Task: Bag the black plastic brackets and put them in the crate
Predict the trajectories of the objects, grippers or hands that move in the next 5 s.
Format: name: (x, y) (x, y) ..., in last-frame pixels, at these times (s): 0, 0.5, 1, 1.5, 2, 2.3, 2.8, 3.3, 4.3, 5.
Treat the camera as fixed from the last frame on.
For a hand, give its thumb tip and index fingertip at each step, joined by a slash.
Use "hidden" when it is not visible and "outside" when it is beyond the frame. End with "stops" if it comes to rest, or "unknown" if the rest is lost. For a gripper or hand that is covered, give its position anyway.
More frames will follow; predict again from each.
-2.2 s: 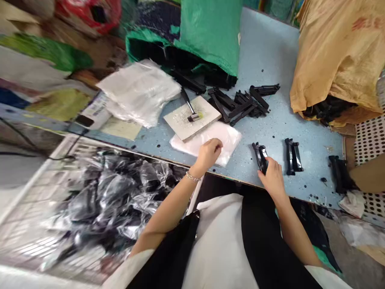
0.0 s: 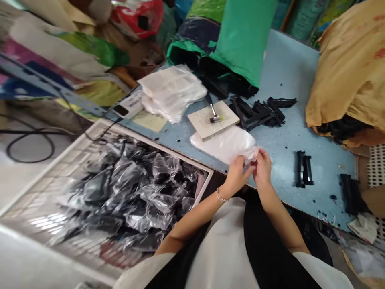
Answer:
clear plastic bag: (251, 157) (264, 166) (261, 163) (265, 162) (280, 173) (281, 169) (286, 169) (244, 175) hidden hidden
black plastic bracket bundle: (304, 169) (304, 169) (304, 169) (304, 169) (303, 166) (313, 178) (285, 175) (249, 173) hidden hidden
left hand: (253, 168)/(248, 163) (266, 163)/(260, 167) (251, 152)/(259, 161) (265, 163)/(254, 166) (262, 164)/(270, 162) (267, 164)/(274, 156) (274, 188)/(295, 181) (239, 197)/(250, 191) (137, 168)/(125, 164) (152, 163)/(152, 164)
right hand: (255, 151)/(257, 152) (266, 166)/(268, 157) (267, 160)/(267, 161) (267, 168)/(268, 169) (298, 171)/(298, 171) (319, 183)/(309, 181) (293, 178)/(287, 174) (254, 187)/(260, 194) (258, 174)/(257, 177) (263, 143)/(261, 138)

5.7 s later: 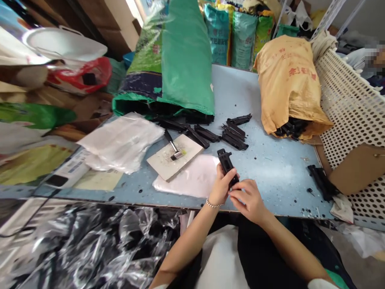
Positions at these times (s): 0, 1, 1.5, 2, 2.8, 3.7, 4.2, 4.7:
black plastic bracket bundle: (228, 167) (242, 175) (250, 185) (267, 194) stops
black plastic bracket bundle: (235, 140) (235, 140) (235, 140) (231, 161) (234, 176) (256, 193) stops
black plastic bracket bundle: hidden (235, 130) (235, 130) (235, 130) (235, 130) (245, 168) (234, 171) (245, 191)
left hand: (235, 170)/(233, 164) (244, 180)/(239, 169) (250, 179)/(245, 171) (234, 159)/(233, 157) (236, 171)/(228, 165) (248, 169)/(245, 160) (236, 166)/(230, 161) (237, 184)/(236, 173)
right hand: (234, 192)/(229, 187) (243, 184)/(241, 193) (243, 147)/(244, 145) (245, 165)/(243, 167) (236, 168)/(235, 167) (251, 167)/(249, 159) (233, 195)/(237, 194) (236, 122)/(234, 118)

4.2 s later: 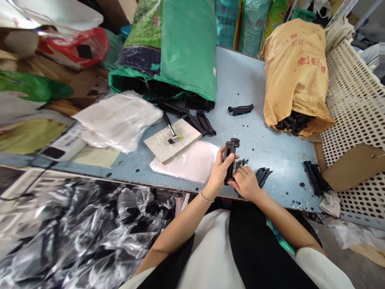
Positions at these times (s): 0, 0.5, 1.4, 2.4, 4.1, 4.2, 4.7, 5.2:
black plastic bracket bundle: (262, 177) (262, 177) (262, 177) (262, 177) (262, 177) (273, 180) (276, 168) (276, 168)
black plastic bracket bundle: (230, 159) (255, 165) stops
black plastic bracket bundle: (241, 109) (240, 108) (227, 156) (235, 177) stops
black plastic bracket bundle: (206, 123) (206, 123) (206, 123) (204, 122) (224, 172) (221, 177) (230, 200) (230, 155)
left hand: (233, 155)/(227, 150) (233, 174)/(232, 163) (230, 148)/(232, 153) (229, 169)/(227, 158) (222, 171)/(224, 171) (223, 172)/(224, 176) (236, 186)/(236, 202) (204, 162)/(204, 166)
right hand: (227, 183)/(231, 182) (237, 113)/(235, 109) (238, 159)/(237, 163) (210, 130)/(211, 131) (243, 183)/(242, 187) (254, 182)/(258, 175) (248, 194)/(240, 181) (234, 169)/(231, 168)

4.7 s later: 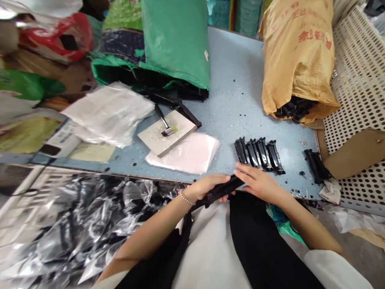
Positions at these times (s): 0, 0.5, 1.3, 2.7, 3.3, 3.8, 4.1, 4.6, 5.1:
black plastic bracket bundle: (253, 153) (253, 153) (253, 153) (253, 153) (253, 153) (253, 153) (253, 153) (251, 155) (235, 159)
black plastic bracket bundle: (242, 152) (242, 152) (242, 152) (239, 153) (226, 169) (209, 165) (191, 161) hidden hidden
black plastic bracket bundle: (223, 190) (218, 145) (190, 166) hidden hidden hidden hidden hidden hidden
clear plastic bag: hidden hidden hidden (188, 154) (197, 153) (196, 153) (193, 158) hidden hidden
left hand: (231, 177)/(233, 192) (200, 154)/(201, 158) (185, 157)/(193, 142) unknown
right hand: (245, 183)/(236, 172) (229, 159)/(226, 159) (217, 168)/(209, 183) (233, 163)/(235, 151) (239, 174)/(235, 167) (219, 169)/(212, 178) (201, 181)/(203, 179) (247, 151)/(253, 146) (242, 167)/(235, 164)

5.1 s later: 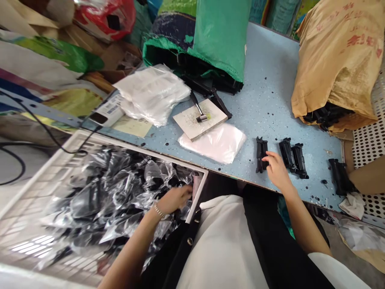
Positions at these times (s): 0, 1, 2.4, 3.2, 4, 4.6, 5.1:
black plastic bracket bundle: (288, 155) (288, 155) (269, 158) (245, 161) (233, 153) hidden hidden
black plastic bracket bundle: (262, 155) (240, 157) hidden hidden hidden hidden hidden
clear plastic bag: (217, 144) (226, 142) hidden hidden hidden hidden hidden
clear plastic bag: hidden hidden (217, 143) (225, 144) (234, 148) hidden hidden
left hand: (199, 184)/(200, 181) (216, 146)/(224, 137) unknown
right hand: (267, 164)/(260, 160) (247, 161)/(239, 164) (271, 168)/(263, 164) (250, 164)/(241, 165) (231, 177)/(231, 161) (238, 173)/(236, 170) (295, 153)/(303, 151)

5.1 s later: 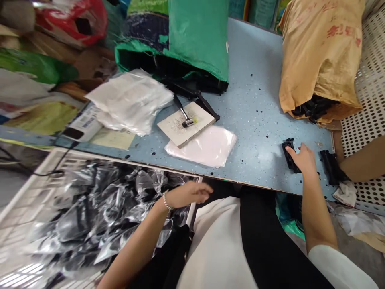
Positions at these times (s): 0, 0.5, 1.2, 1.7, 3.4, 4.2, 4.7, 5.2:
black plastic bracket bundle: (291, 155) (271, 154) (228, 161) (228, 160) hidden hidden hidden hidden
clear plastic bag: (206, 146) (214, 144) (213, 144) (213, 147) hidden hidden hidden hidden
black plastic bracket bundle: hidden hidden hidden hidden hidden (227, 100) (259, 151) (251, 153)
black plastic bracket: hidden hidden hidden hidden hidden (240, 107) (259, 122) (259, 122)
left hand: (206, 195)/(210, 193) (215, 148)/(215, 151) (209, 150)/(216, 149) (212, 159)/(224, 147) (199, 195)/(202, 191) (235, 112)/(236, 113) (268, 149)/(264, 144) (263, 143)/(255, 146)
right hand: (286, 149)/(294, 146) (267, 165)/(276, 155) (234, 165)/(227, 167) (231, 162)/(224, 165) (244, 165)/(242, 166) (238, 118)/(239, 118) (272, 156)/(266, 157) (254, 176)/(252, 171)

